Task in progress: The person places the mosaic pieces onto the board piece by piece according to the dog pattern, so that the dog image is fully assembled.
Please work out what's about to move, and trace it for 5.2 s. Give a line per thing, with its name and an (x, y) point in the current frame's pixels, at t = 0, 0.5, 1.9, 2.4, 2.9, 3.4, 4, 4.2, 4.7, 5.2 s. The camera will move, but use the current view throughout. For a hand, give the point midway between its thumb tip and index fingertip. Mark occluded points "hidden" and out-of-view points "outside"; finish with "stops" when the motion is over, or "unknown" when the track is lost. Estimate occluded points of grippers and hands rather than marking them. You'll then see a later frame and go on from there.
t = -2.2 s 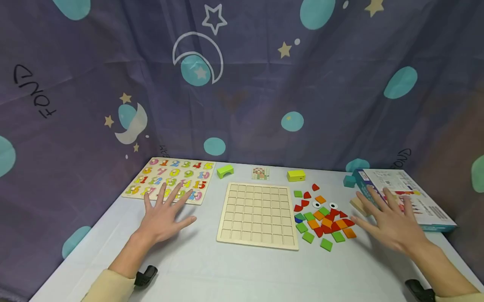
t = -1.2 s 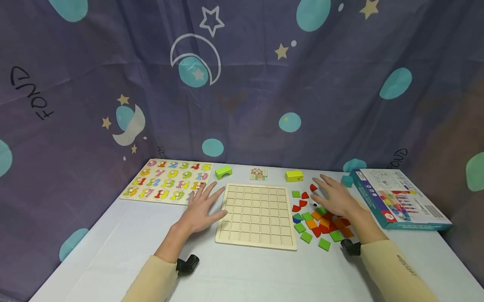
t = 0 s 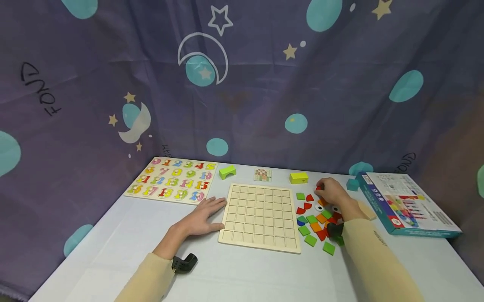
red quarter-circle mosaic tile: (319, 187) (322, 188) (256, 188) (245, 190) stops
right hand: (323, 190) (325, 191) (263, 186) (251, 187) (251, 189) (258, 188) (277, 188) (287, 190) (312, 192) (326, 200)

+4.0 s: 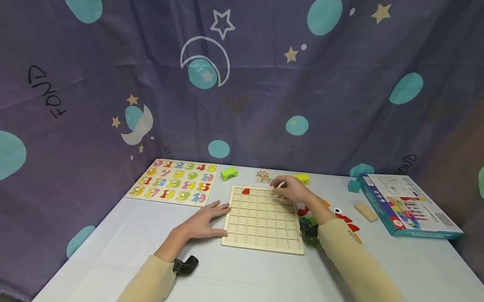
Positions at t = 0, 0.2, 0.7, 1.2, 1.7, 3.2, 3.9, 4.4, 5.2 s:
orange square mosaic tile: (326, 204) (326, 204) (326, 204) (326, 204) (325, 204) (280, 193) (256, 191) stops
right hand: (279, 190) (289, 191) (313, 193) (328, 201) (331, 206) (287, 190) (263, 189) (261, 190) (300, 190)

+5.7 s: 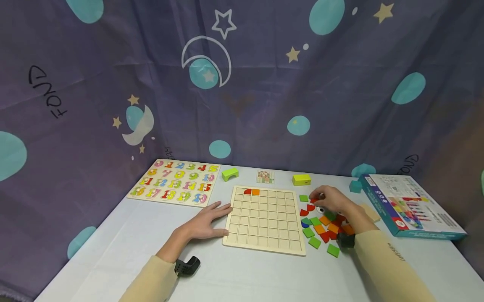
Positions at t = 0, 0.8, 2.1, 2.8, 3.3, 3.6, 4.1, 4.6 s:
red quarter-circle mosaic tile: (312, 200) (305, 197) (263, 193) stops
right hand: (319, 203) (309, 195) (270, 191) (271, 194) (287, 188) (300, 194) (312, 205) (308, 214)

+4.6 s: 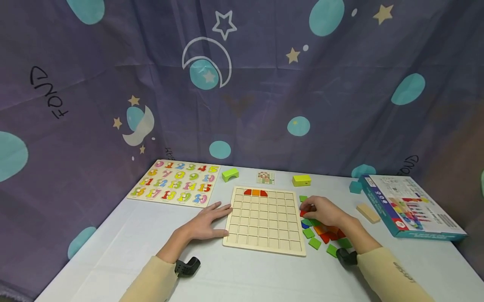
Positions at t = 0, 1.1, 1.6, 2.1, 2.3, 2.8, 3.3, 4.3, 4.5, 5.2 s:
red quarter-circle mosaic tile: (303, 212) (283, 202) (262, 198) (248, 198) (244, 197) (238, 196) stops
right hand: (308, 215) (286, 202) (269, 196) (255, 195) (251, 195) (245, 196) (245, 197) (276, 191) (286, 190) (310, 199)

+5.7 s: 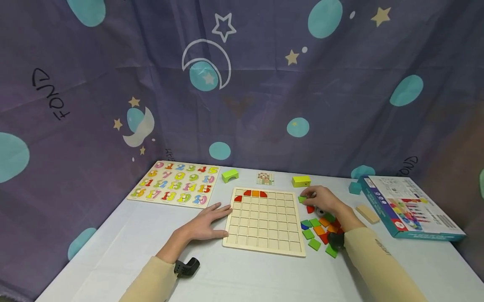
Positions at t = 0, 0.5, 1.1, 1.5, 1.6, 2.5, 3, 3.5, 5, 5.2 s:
green square mosaic tile: (302, 200) (300, 198) (260, 195) (241, 200) (239, 202) (236, 206) stops
right hand: (309, 200) (308, 196) (267, 194) (248, 199) (246, 200) (242, 205) (255, 200) (288, 196) (327, 212) (326, 213)

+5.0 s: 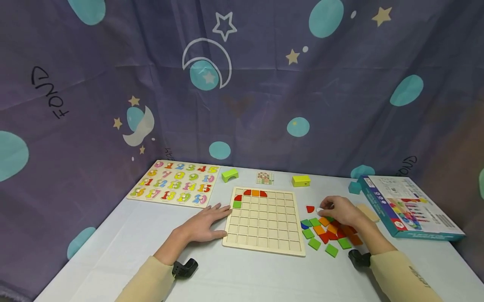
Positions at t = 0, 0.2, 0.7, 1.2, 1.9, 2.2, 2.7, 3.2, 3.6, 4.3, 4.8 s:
white round eye mosaic tile: (321, 211) (320, 210) (309, 207) (277, 200) (253, 197) (248, 197) stops
right hand: (326, 212) (326, 213) (314, 208) (284, 199) (260, 196) (255, 197) (251, 198) (251, 200) (257, 196) (291, 199) (311, 204)

